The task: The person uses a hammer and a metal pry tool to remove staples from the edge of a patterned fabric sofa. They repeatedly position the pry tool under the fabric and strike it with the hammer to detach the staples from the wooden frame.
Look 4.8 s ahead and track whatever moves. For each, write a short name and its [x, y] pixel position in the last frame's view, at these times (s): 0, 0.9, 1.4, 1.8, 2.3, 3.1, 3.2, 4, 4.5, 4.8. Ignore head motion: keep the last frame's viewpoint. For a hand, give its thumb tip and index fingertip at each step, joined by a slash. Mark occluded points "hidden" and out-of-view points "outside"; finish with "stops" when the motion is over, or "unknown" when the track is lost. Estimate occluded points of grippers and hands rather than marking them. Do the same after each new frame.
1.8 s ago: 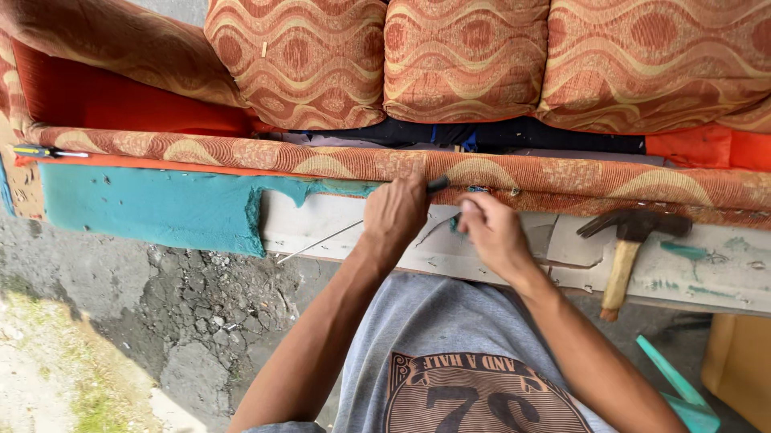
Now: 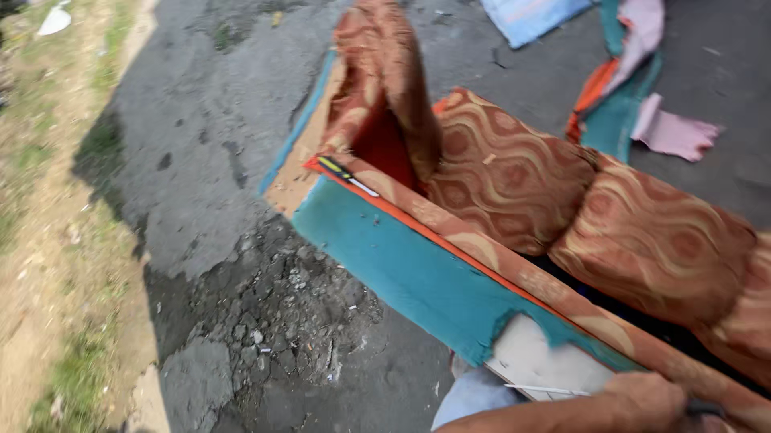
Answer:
long black-handled screwdriver: [608, 397] [576, 387] [599, 395] [587, 416] [572, 410] [471, 329] [538, 326] [731, 355] [687, 366] [740, 382]
left hand: [713, 417]/[687, 396] [659, 422]/[634, 407] [640, 404]/[620, 405] [631, 430]/[616, 423] outside/[621, 428] [529, 335]/[512, 325] [575, 330]/[557, 319] [768, 315]/[752, 320] [729, 308]/[713, 323] outside/[762, 364]

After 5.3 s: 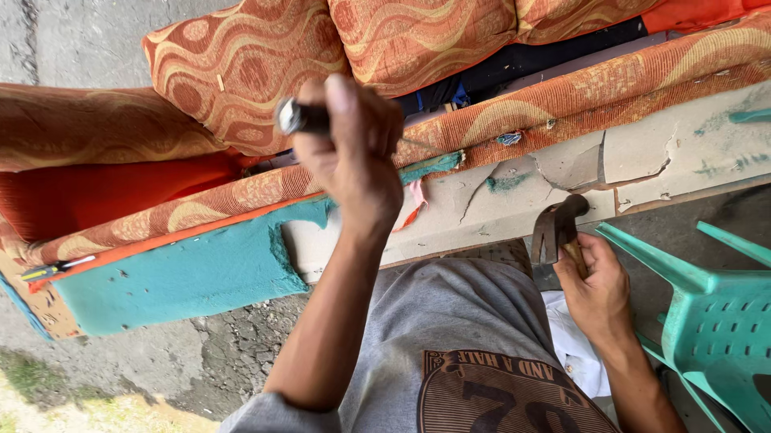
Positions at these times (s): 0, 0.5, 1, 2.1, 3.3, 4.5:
long black-handled screwdriver: [373, 130] [401, 81] [414, 81] [379, 197] [328, 222] [384, 147]
wooden-handled claw hammer: [569, 243] [558, 253] [564, 252] [549, 255] [543, 257] [543, 258]
left hand: [343, 94]/[352, 125] [381, 11]/[386, 49] outside/[396, 19] [445, 170]/[444, 161] [363, 188]/[356, 188] [403, 84]/[398, 141]
right hand: [559, 256]/[572, 237] [552, 266]/[566, 250] [554, 272]/[569, 256] [536, 277]/[556, 261] [527, 270]/[545, 255] [558, 257]/[567, 231]

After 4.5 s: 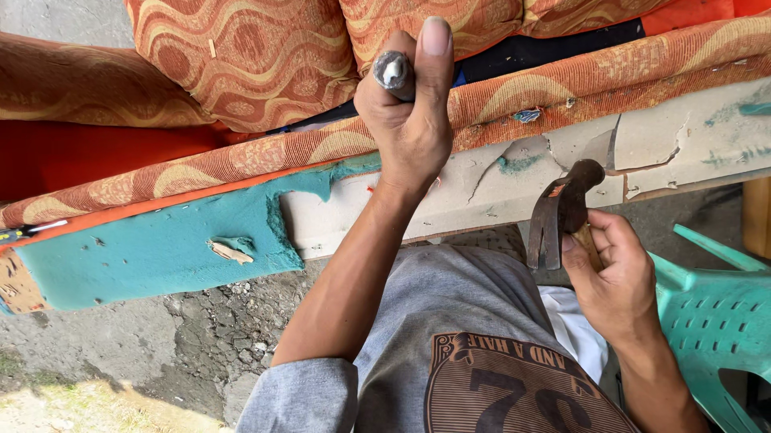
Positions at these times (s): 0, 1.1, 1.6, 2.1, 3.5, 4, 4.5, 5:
long black-handled screwdriver: [407, 106] [427, 42] [428, 56] [414, 86] hidden [424, 71] [421, 76] [416, 60]
wooden-handled claw hammer: [576, 226] hidden hidden outside hidden hidden hidden [595, 30]
left hand: [436, 35]/[421, 101] outside outside [385, 0]/[394, 15] unknown

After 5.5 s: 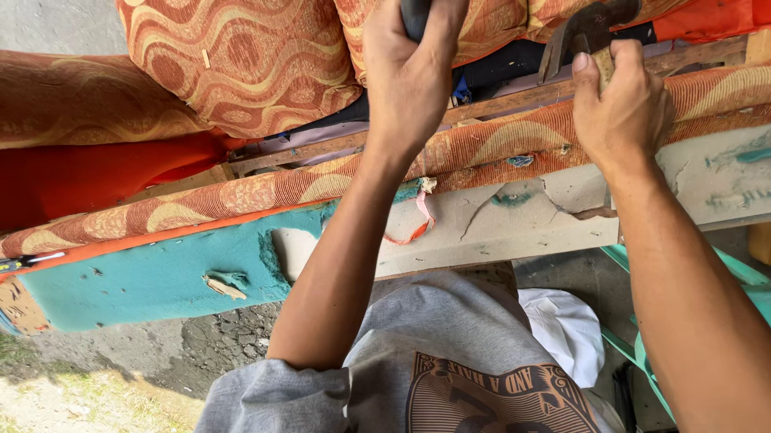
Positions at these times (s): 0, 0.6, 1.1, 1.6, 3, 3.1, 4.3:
long black-handled screwdriver: [417, 72] [351, 96] [367, 117] [392, 131] [429, 102] [426, 99] [376, 79]
wooden-handled claw hammer: [598, 51] [592, 44] [586, 54] [591, 62] [461, 83] [446, 84] [608, 69]
left hand: outside/[440, 40] [311, 4]/[309, 56] [348, 37]/[366, 80] [409, 58]/[416, 104] [457, 44]/[454, 37] [447, 34]/[446, 31] outside/[356, 18]
right hand: [587, 63]/[605, 58] [579, 57]/[600, 51] [579, 55]/[601, 47] [584, 61]/[592, 60] [533, 88]/[572, 75] [528, 89]/[568, 76] [600, 87]/[613, 82]

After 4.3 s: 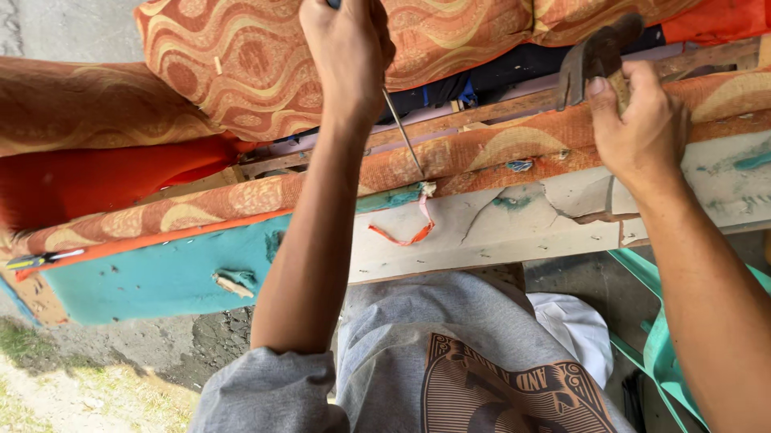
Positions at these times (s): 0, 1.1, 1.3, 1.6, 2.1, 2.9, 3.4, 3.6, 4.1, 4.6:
long black-handled screwdriver: [381, 84] [371, 109] [332, 167] [293, 222] [326, 224] [320, 233] [138, 309] [98, 310] [287, 235] [287, 229]
wooden-handled claw hammer: [611, 72] [625, 64] [626, 63] [626, 63] [628, 62] [634, 56] [633, 55] [636, 52] stops
narrow teal foam strip: [388, 198] [388, 198] [388, 198] [388, 198] [391, 199] [397, 202] [175, 234] [111, 277] [102, 282] [102, 282]
left hand: outside/[361, 26] [361, 36]/[366, 83] [368, 92]/[365, 126] [380, 198]/[365, 187] [377, 200]/[378, 192] [395, 223]/[380, 188] [162, 237]/[164, 223] [145, 292]/[74, 284] [345, 204]/[328, 190] [338, 200]/[335, 191]
right hand: [602, 90]/[616, 85] [618, 86]/[631, 78] [616, 85]/[632, 75] [620, 88]/[631, 82] [622, 86]/[634, 78] [627, 83]/[638, 81] [624, 82]/[639, 72] [626, 80]/[640, 72] [628, 69]/[644, 53] [626, 66]/[644, 43]

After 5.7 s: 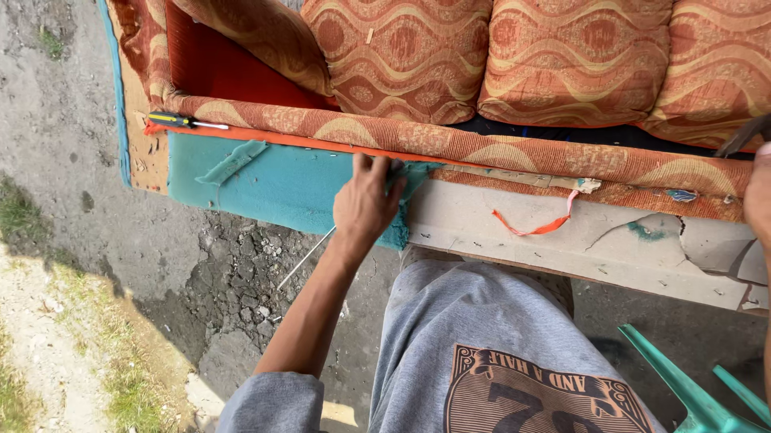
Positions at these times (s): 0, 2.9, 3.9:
long black-handled screwdriver: [337, 225] [537, 121] [623, 99]
left hand: [403, 181]/[387, 168] [570, 41]/[559, 58] [698, 50]/[661, 90]

